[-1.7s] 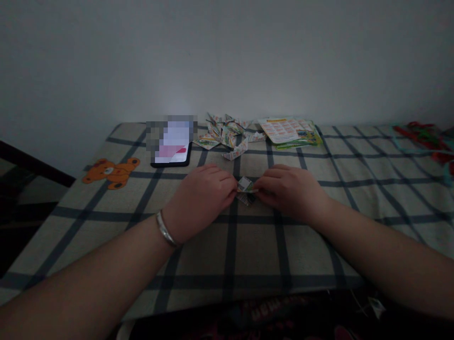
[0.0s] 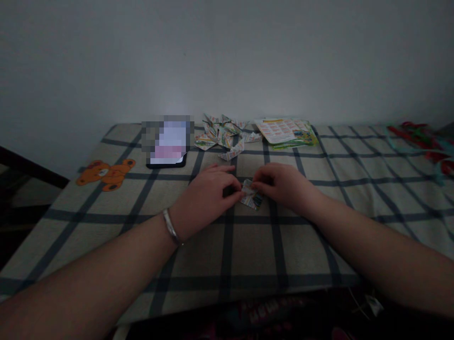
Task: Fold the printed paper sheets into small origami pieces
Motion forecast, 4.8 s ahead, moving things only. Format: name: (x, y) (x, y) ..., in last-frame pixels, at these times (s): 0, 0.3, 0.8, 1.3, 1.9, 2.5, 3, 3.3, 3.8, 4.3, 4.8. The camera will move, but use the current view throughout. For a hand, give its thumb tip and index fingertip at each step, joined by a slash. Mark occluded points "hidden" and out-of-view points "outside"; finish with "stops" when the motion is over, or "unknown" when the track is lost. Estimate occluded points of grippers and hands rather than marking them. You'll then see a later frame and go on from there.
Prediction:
left hand: (241, 194)/(240, 194) (242, 193)/(240, 190) (242, 196)/(245, 195) (240, 198)/(244, 198) (234, 195)/(244, 194) (230, 197)/(243, 193) (230, 197)/(242, 194) (227, 197)/(239, 193) stops
right hand: (254, 185)/(254, 187) (253, 184)/(255, 187) (254, 184)/(255, 186) (256, 187)/(255, 189) (255, 190)/(247, 191) (257, 192)/(251, 194) (259, 191)/(258, 194) (262, 192)/(262, 195) (264, 193)/(260, 196) (271, 189)/(265, 192) (262, 194)/(258, 195)

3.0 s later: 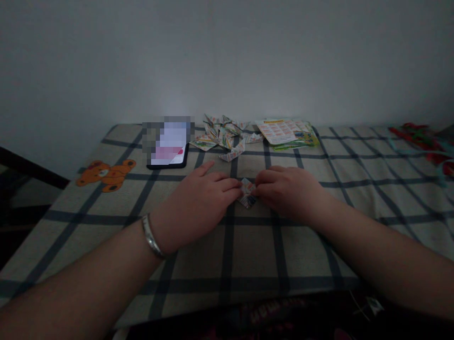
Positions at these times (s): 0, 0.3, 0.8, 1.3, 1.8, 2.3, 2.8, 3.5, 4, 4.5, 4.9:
small folded printed paper: (247, 193) (247, 193) (246, 193) (248, 193) (246, 193) (246, 193) (247, 192) (246, 194) (249, 186) stops
left hand: (231, 198)/(243, 195) (228, 198)/(240, 194) (224, 198)/(235, 196) (224, 200)/(235, 197) (225, 199)/(233, 198) (233, 194)/(234, 194) (235, 193)/(234, 192) (238, 192)/(244, 172) (238, 186)/(242, 185) (235, 184)/(240, 183) (230, 178)/(234, 181)
right hand: (260, 193)/(259, 195) (263, 193)/(263, 197) (265, 195)/(261, 197) (272, 191)/(266, 193) (263, 195)/(258, 196) (263, 195)/(259, 195) (256, 190)/(257, 187) (255, 191)/(254, 189) (255, 189)/(256, 183) (259, 189)/(257, 188) (259, 192)/(250, 186)

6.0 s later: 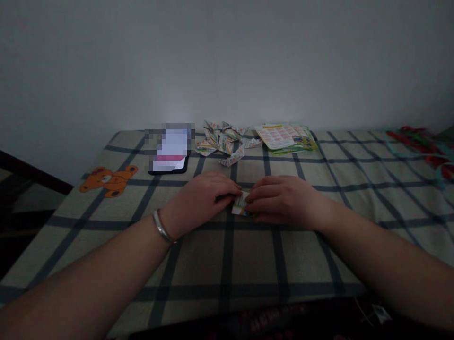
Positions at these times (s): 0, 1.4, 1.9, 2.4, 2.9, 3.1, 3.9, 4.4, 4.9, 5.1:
small folded printed paper: (242, 203) (247, 201) (245, 196) (246, 196) (246, 195) stops
left hand: (232, 197)/(242, 196) (238, 208)/(239, 205) (235, 206)/(232, 209) (235, 205)/(233, 208) (235, 206)/(235, 208) (236, 206)/(236, 208) (238, 204)/(237, 197) (236, 201)/(238, 196) (234, 202)/(234, 202) (235, 201)/(234, 203)
right hand: (256, 220)/(245, 212) (259, 206)/(255, 205) (259, 199)/(256, 201) (260, 198)/(262, 200) (256, 196)/(257, 198) (253, 197)/(257, 199) (250, 192)/(254, 195) (254, 197)/(250, 196) (251, 201)/(250, 201) (252, 200)/(248, 200)

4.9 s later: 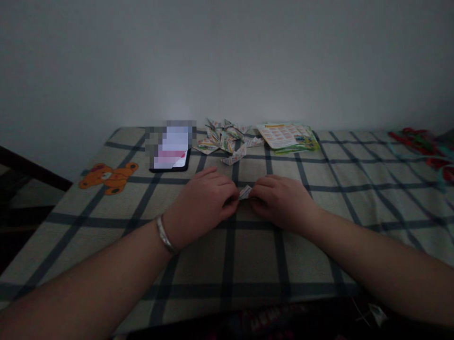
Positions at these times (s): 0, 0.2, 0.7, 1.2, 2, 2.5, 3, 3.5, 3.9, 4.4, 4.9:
left hand: (236, 201)/(236, 201) (237, 200)/(236, 202) (239, 197)/(237, 198) (238, 197)/(234, 200) (240, 200)/(245, 199) (240, 199)/(246, 199) (239, 204)/(244, 203) (237, 206)/(242, 205) (230, 206)/(243, 205) (230, 206)/(242, 204) (225, 204)/(236, 205)
right hand: (253, 200)/(251, 200) (253, 199)/(250, 199) (251, 196)/(252, 200) (254, 191)/(254, 194) (255, 191)/(257, 194) (254, 200)/(251, 203) (256, 201)/(254, 203) (258, 200)/(256, 203) (262, 201)/(256, 204) (262, 199)/(261, 202) (269, 202)/(261, 204)

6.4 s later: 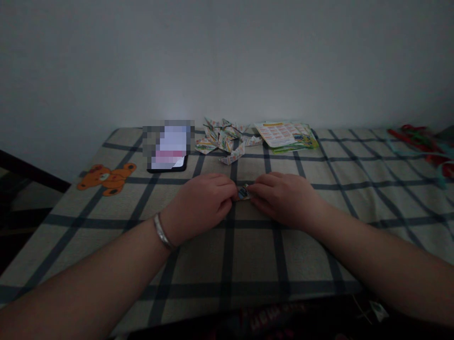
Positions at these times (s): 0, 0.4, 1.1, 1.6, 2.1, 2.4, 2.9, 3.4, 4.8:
left hand: (230, 198)/(234, 202) (232, 195)/(237, 197) (237, 190)/(239, 188) (238, 191)/(243, 187) (243, 201)/(249, 181) (241, 200)/(246, 184) (242, 200)/(245, 196) (237, 204)/(246, 203) (241, 199)/(242, 192)
right hand: (253, 197)/(252, 194) (253, 196)/(251, 196) (254, 197)/(251, 197) (250, 197)/(250, 194) (249, 195)/(252, 192) (251, 194)/(251, 190) (256, 196)/(252, 196) (254, 199)/(252, 200) (245, 208)/(250, 200)

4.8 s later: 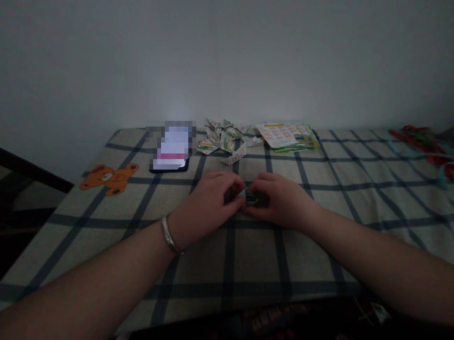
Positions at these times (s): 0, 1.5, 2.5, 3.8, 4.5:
left hand: (243, 199)/(244, 193) (242, 200)/(239, 203) (245, 198)/(244, 196) (234, 196)/(237, 197) (232, 193)/(233, 196)
right hand: (246, 208)/(252, 200) (249, 201)/(258, 203) (252, 197)/(251, 196) (256, 194)/(247, 195) (256, 193)/(257, 193)

